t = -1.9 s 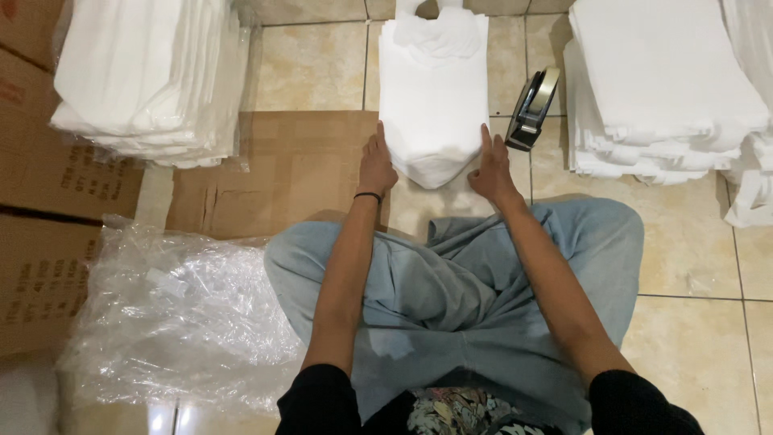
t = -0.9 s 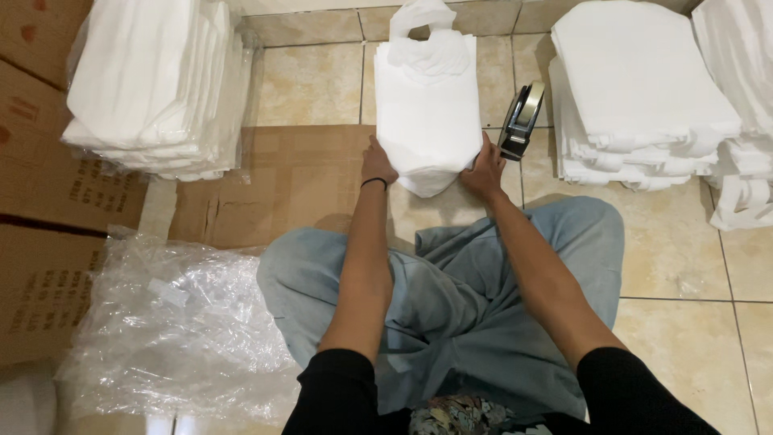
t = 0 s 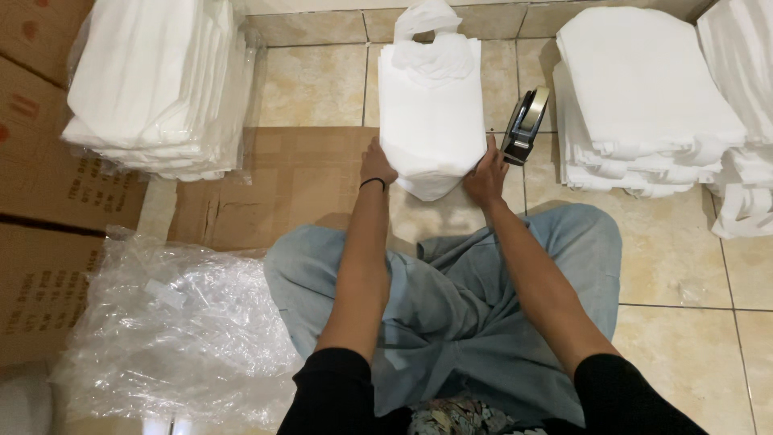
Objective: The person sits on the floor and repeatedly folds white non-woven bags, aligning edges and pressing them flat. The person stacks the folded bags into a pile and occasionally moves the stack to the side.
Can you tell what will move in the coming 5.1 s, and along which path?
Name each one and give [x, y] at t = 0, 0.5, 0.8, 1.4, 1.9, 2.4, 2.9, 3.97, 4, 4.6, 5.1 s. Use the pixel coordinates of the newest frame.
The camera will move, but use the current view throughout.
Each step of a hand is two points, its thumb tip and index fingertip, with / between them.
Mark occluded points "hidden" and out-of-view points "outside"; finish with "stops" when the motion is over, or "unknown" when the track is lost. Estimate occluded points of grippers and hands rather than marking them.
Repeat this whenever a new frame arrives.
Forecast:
left hand: [390, 176]/[375, 138] [390, 147]/[377, 143] [393, 154]/[385, 156] [423, 188]/[431, 166] [439, 184]/[438, 183] [427, 173]/[430, 167] [431, 187]/[440, 180] [425, 180]/[434, 166] [425, 180]/[433, 167] [419, 179]/[428, 175] [430, 183]/[434, 181]
right hand: [473, 175]/[492, 131] [469, 133]/[495, 127] [463, 139]/[478, 139] [440, 197]/[440, 178] [446, 188]/[450, 178] [451, 195]/[445, 191] [452, 181]/[449, 179] [432, 202]/[430, 196] [432, 202]/[429, 197] [422, 201]/[431, 202] [438, 198]/[442, 203]

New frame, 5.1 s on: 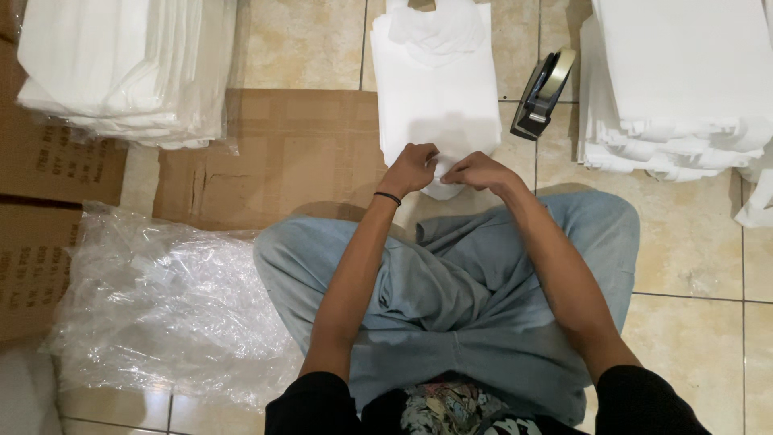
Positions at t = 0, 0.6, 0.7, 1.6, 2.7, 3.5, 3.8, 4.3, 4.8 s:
right hand: [442, 179]/[446, 184] [445, 183]/[444, 180] [446, 183]/[445, 181] [448, 179]/[446, 178] [449, 169]/[446, 157] [448, 176]/[448, 176] [446, 159]/[448, 162] [453, 184]/[452, 180] [453, 168]/[451, 164]

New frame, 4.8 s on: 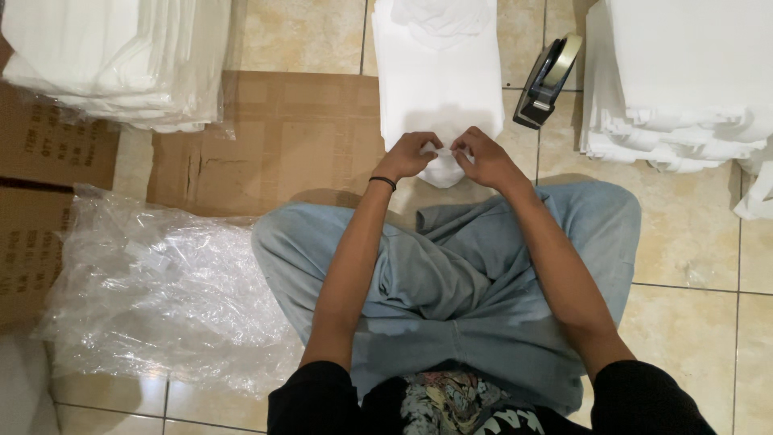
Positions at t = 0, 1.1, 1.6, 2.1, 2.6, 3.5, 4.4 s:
left hand: [434, 154]/[441, 147] [425, 162]/[439, 147] [429, 152]/[436, 137] [401, 127]/[404, 116] [388, 114]/[360, 124] [392, 132]/[369, 110] [399, 144]/[382, 94]
right hand: [455, 155]/[453, 151] [447, 157]/[450, 155] [447, 159]/[455, 117] [459, 141]/[453, 139] [439, 150]/[437, 156] [490, 98]/[503, 85] [482, 150]/[497, 73]

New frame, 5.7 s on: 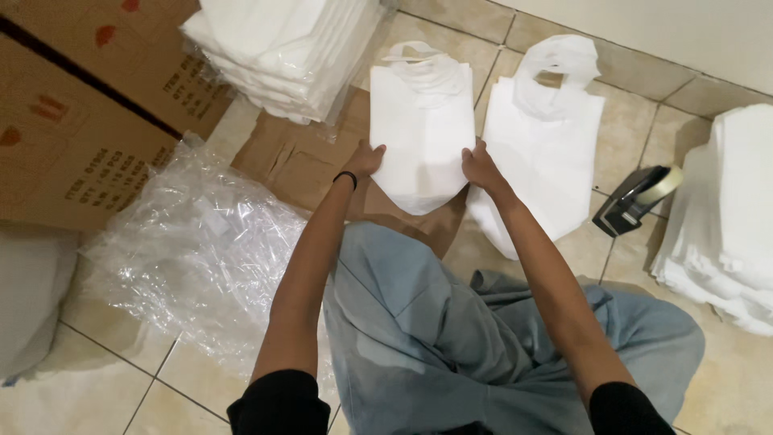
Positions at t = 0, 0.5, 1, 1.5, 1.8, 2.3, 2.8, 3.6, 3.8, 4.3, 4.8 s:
left hand: [384, 145]/[365, 142] [380, 118]/[360, 111] [370, 94]/[376, 92] [385, 111]/[368, 85] [391, 126]/[390, 109] [391, 122]/[391, 107] [390, 123]/[392, 97] stops
right hand: [465, 146]/[476, 140] [445, 118]/[468, 106] [465, 92]/[463, 98] [462, 74]/[470, 54] [438, 95]/[426, 91] [409, 73]/[405, 53] [460, 104]/[461, 95] [413, 58]/[412, 61] [422, 34]/[420, 55] [438, 34]/[448, 24] [424, 45]/[419, 43]

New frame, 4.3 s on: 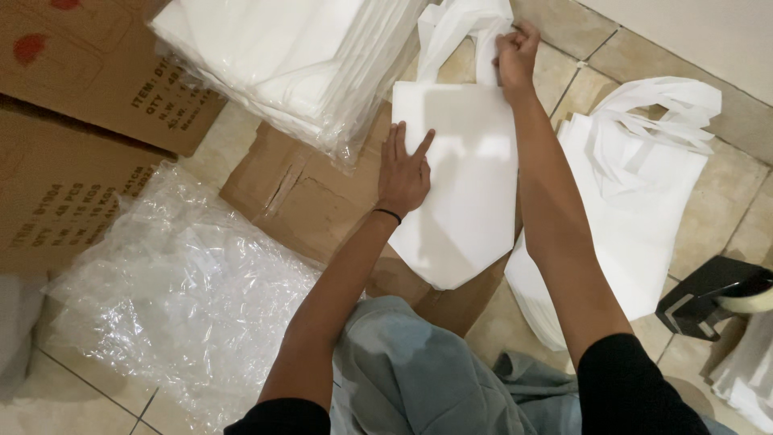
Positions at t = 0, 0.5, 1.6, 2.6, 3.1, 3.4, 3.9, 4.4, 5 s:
left hand: [420, 159]/[433, 130] [423, 160]/[433, 130] [423, 159]/[428, 124] [466, 132]/[458, 94] [462, 133]/[457, 92] [463, 134]/[456, 93] [445, 124]/[433, 108] [445, 151]/[435, 134] [378, 231]/[379, 160]
right hand: [500, 37]/[516, 22] [481, 52]/[474, 47] [436, 160]/[439, 134] [460, 155]/[456, 152] [511, 75]/[507, 59] [472, 113]/[480, 78] [463, 124]/[472, 100] [453, 127]/[460, 132] [508, 257]/[526, 180]

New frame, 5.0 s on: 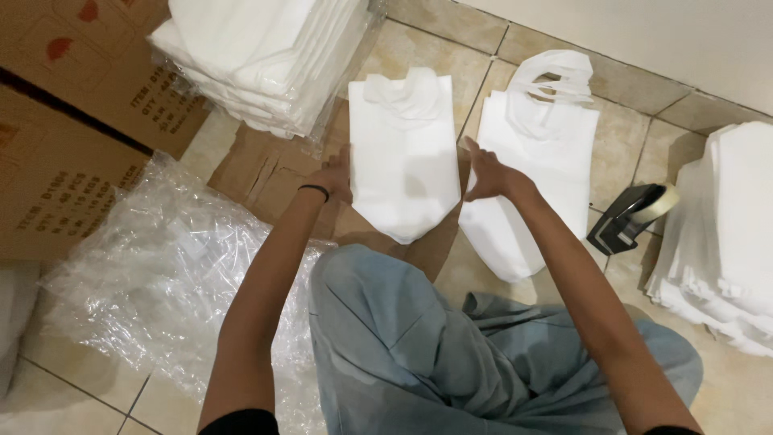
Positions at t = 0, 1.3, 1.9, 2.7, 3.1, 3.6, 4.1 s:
left hand: [352, 205]/[346, 145] [468, 214]/[479, 187] [486, 232]/[483, 182] [464, 224]/[493, 178] stops
right hand: [462, 203]/[466, 138] [520, 206]/[522, 181] [576, 247]/[599, 207] [564, 258]/[592, 208] [563, 260]/[590, 211] [564, 258]/[591, 206] [565, 260]/[597, 213]

